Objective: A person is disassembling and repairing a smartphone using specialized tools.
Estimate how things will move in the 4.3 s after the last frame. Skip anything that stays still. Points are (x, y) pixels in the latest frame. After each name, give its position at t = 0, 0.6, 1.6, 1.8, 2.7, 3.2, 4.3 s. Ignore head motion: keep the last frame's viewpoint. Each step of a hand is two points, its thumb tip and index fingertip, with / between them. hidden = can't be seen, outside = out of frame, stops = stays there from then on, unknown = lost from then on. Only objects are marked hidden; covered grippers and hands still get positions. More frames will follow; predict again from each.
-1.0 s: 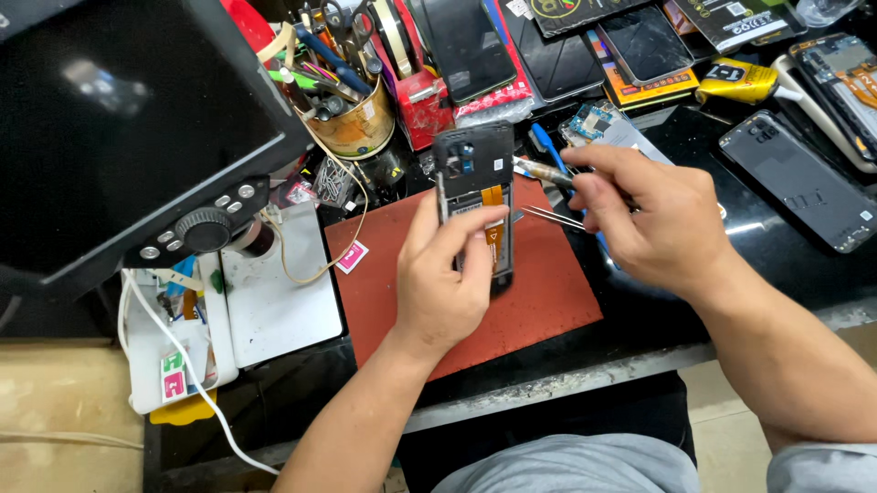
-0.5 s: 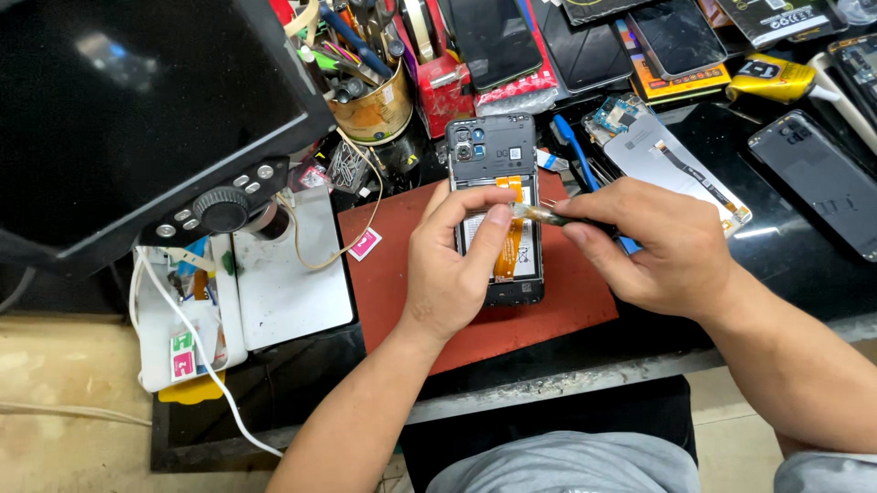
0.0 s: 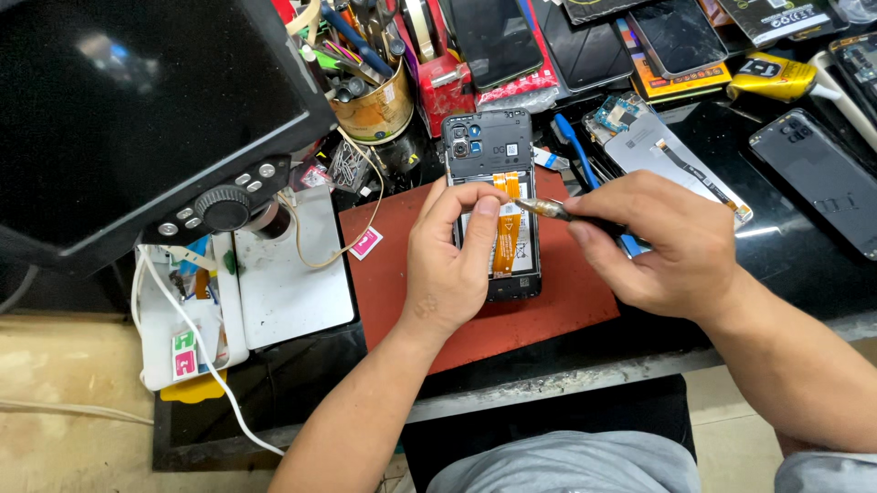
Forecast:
opened smartphone with orange ribbon cables: (492, 205) (494, 204) (509, 179) (513, 182) (512, 179) (516, 176) (449, 191)
black-handled precision knife: (575, 216) (570, 220) (585, 206) (592, 207) (583, 202) (591, 202) (740, 180)
dark gray phone back cover: (819, 183) (819, 183) (819, 183) (819, 183) (819, 183) (819, 183) (835, 168)
left hand: (490, 202)/(504, 200) (496, 202)/(508, 202) (497, 234)/(539, 201) (505, 231)/(543, 204) (502, 232)/(542, 205) (502, 233)/(541, 208) (418, 182)/(410, 144)
right hand: (575, 219)/(570, 208) (570, 221)/(565, 212) (590, 204)/(598, 177) (597, 208)/(600, 155) (604, 198)/(592, 151) (588, 198)/(589, 154) (775, 186)/(786, 160)

